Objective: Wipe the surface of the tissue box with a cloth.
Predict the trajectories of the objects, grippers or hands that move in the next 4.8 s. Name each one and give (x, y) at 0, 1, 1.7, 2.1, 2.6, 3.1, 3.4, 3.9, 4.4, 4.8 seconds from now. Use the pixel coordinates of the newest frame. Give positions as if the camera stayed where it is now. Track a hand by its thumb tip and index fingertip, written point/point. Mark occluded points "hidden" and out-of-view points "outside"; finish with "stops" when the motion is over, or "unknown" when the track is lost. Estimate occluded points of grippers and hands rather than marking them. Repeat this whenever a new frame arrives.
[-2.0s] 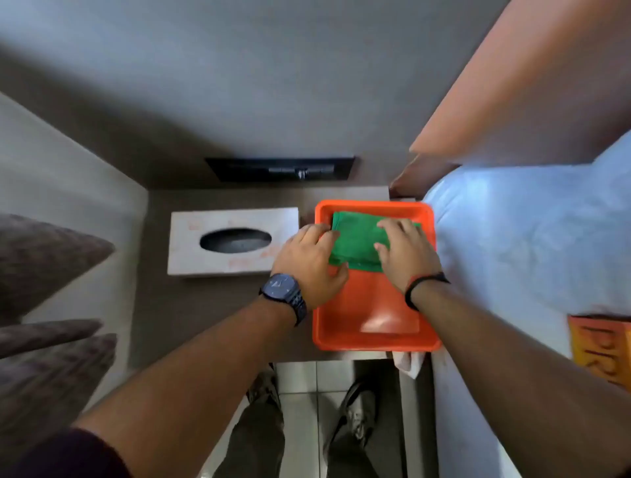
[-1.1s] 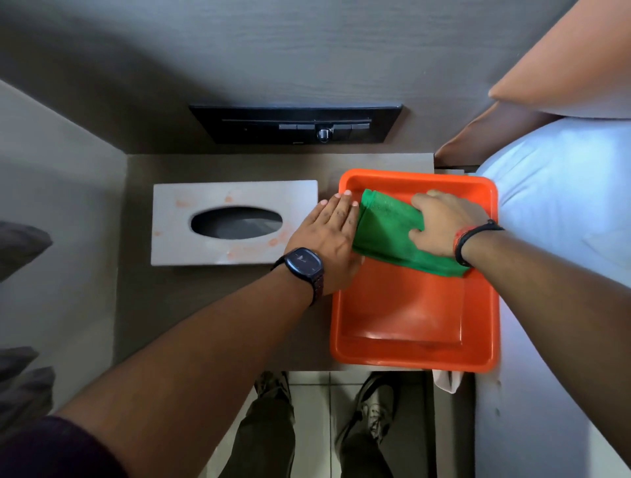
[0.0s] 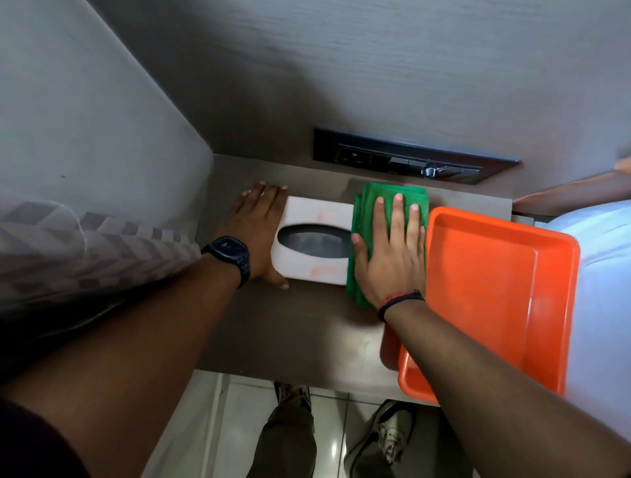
green cloth: (387, 241) (354, 235) (357, 242) (362, 244) (320, 235) (316, 241) (317, 241) (283, 234) (279, 241) (263, 238)
left hand: (286, 286)/(281, 186) (288, 285)/(282, 189) (289, 285)/(283, 188) (287, 287)/(281, 188) (285, 221)/(279, 173) (296, 275)/(293, 182) (343, 245)/(341, 189) (300, 228)/(291, 180) (300, 236)/(287, 190) (271, 230)/(258, 184)
right hand: (360, 236)/(382, 202) (331, 229)/(345, 197) (331, 235)/(347, 203) (345, 248)/(350, 215) (280, 216)/(304, 188) (382, 225)/(391, 201) (373, 223)/(384, 196) stops

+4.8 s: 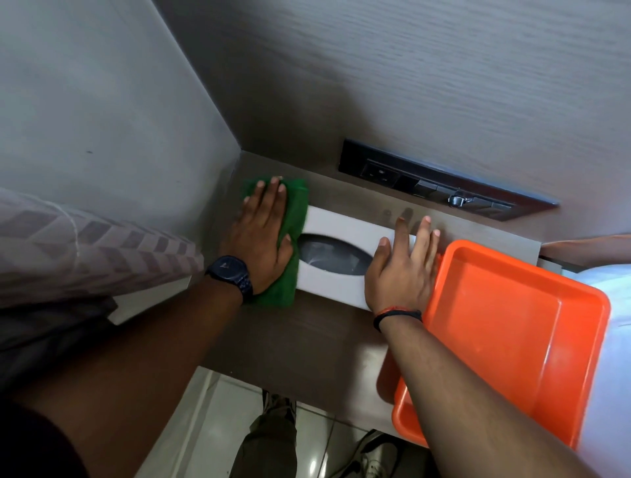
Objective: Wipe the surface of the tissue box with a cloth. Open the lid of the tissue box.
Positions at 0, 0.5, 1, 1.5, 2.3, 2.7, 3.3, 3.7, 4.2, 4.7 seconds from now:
green cloth: (274, 241) (294, 248) (288, 249) (310, 268) (505, 322) (501, 310) (515, 317) stops
white tissue box lid with oval slot: (333, 254) (333, 254) (333, 254) (333, 254) (333, 254) (333, 254) (331, 255) (333, 248) (334, 241) (337, 254)
left hand: (284, 234)/(278, 187) (305, 247)/(306, 198) (279, 220)/(273, 177) (301, 228)/(330, 213) (485, 291)/(484, 283) (468, 297)/(465, 295) (302, 235)/(257, 208) (297, 231)/(271, 208) (296, 228)/(265, 199) (290, 235)/(256, 201)
right hand: (389, 244)/(403, 221) (388, 244)/(402, 220) (298, 254)/(326, 253) (328, 271)/(336, 256) (522, 314)/(532, 296) (502, 321)/(511, 296) (373, 265)/(406, 270) (377, 256)/(404, 261) (375, 248)/(404, 242) (389, 271)/(431, 264)

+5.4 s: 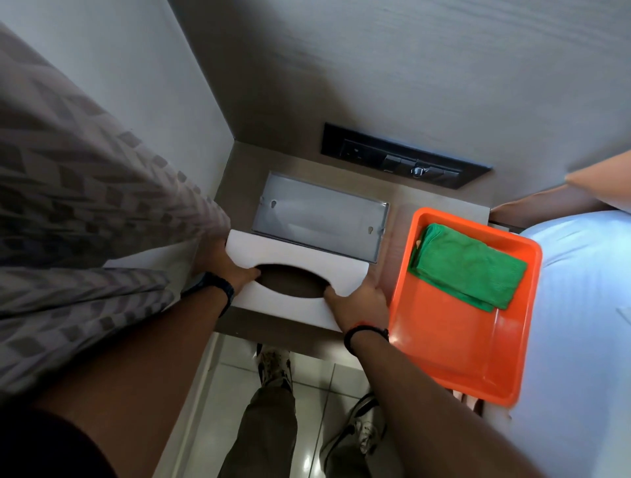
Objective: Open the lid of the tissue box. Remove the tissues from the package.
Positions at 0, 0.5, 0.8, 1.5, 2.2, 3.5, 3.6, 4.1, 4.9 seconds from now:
left hand: (263, 271)/(231, 242) (368, 248)/(346, 203) (554, 341)/(526, 328) outside unknown
right hand: (328, 283)/(365, 272) (407, 264)/(445, 229) outside outside unknown

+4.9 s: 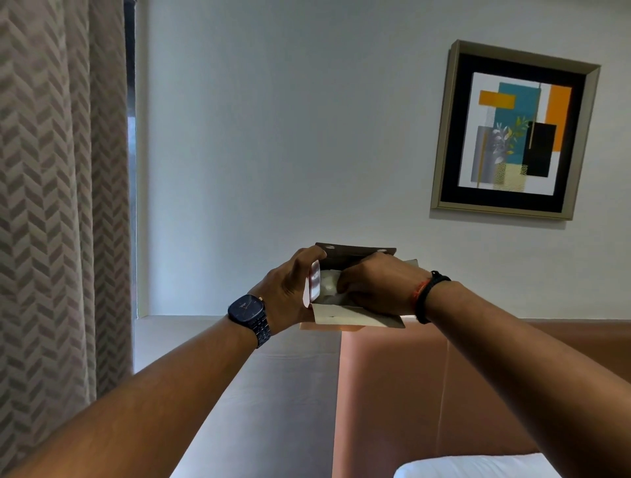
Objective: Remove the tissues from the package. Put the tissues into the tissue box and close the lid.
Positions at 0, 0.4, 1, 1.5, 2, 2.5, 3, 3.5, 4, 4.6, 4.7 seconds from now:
orange cardboard tissue package: (350, 288) (344, 294) (346, 300) (362, 296) (409, 425) outside outside outside outside hidden hidden
stack of white tissues: (332, 283) (347, 271) (384, 195) (383, 255) (427, 397) outside outside outside outside outside outside
left hand: (326, 312)/(329, 251) (328, 317)/(313, 224) (337, 296)/(292, 218) (334, 284)/(299, 278) (393, 425)/(353, 399) outside outside outside outside outside outside
right hand: (346, 292)/(339, 290) (356, 279)/(351, 240) (418, 162)/(417, 144) (424, 259)/(427, 254) (465, 413)/(468, 409) outside outside outside outside outside outside

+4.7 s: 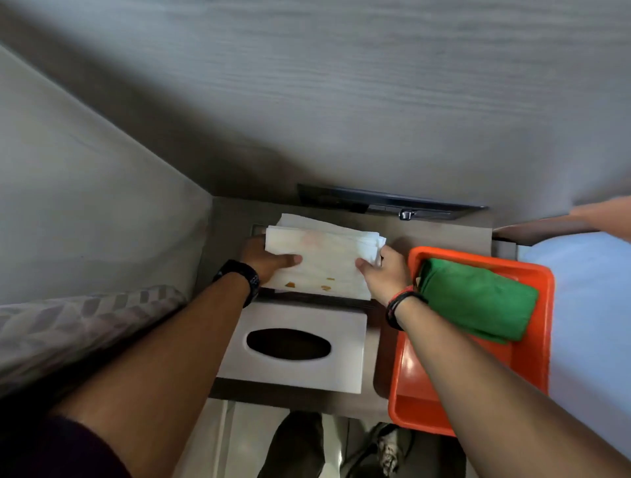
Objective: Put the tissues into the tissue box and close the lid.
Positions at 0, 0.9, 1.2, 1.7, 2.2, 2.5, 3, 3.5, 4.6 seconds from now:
white tissue box lid with oval slot: (289, 345) (289, 345) (289, 345) (289, 345) (292, 348) (312, 295) (319, 261) (315, 256) (307, 257)
left hand: (301, 259)/(292, 245) (302, 291)/(310, 232) (302, 286)/(310, 233) (289, 292)/(231, 259) (260, 337)/(223, 309) (274, 277)/(247, 246) (284, 250)/(251, 221) (278, 244)/(250, 216) (277, 246)/(244, 219)
right hand: (357, 260)/(365, 264) (356, 264)/(376, 247) (345, 272)/(350, 255) (353, 302)/(379, 296) (329, 350)/(360, 334) (357, 298)/(392, 287) (359, 261)/(383, 257) (354, 259)/(377, 255) (345, 255)/(369, 252)

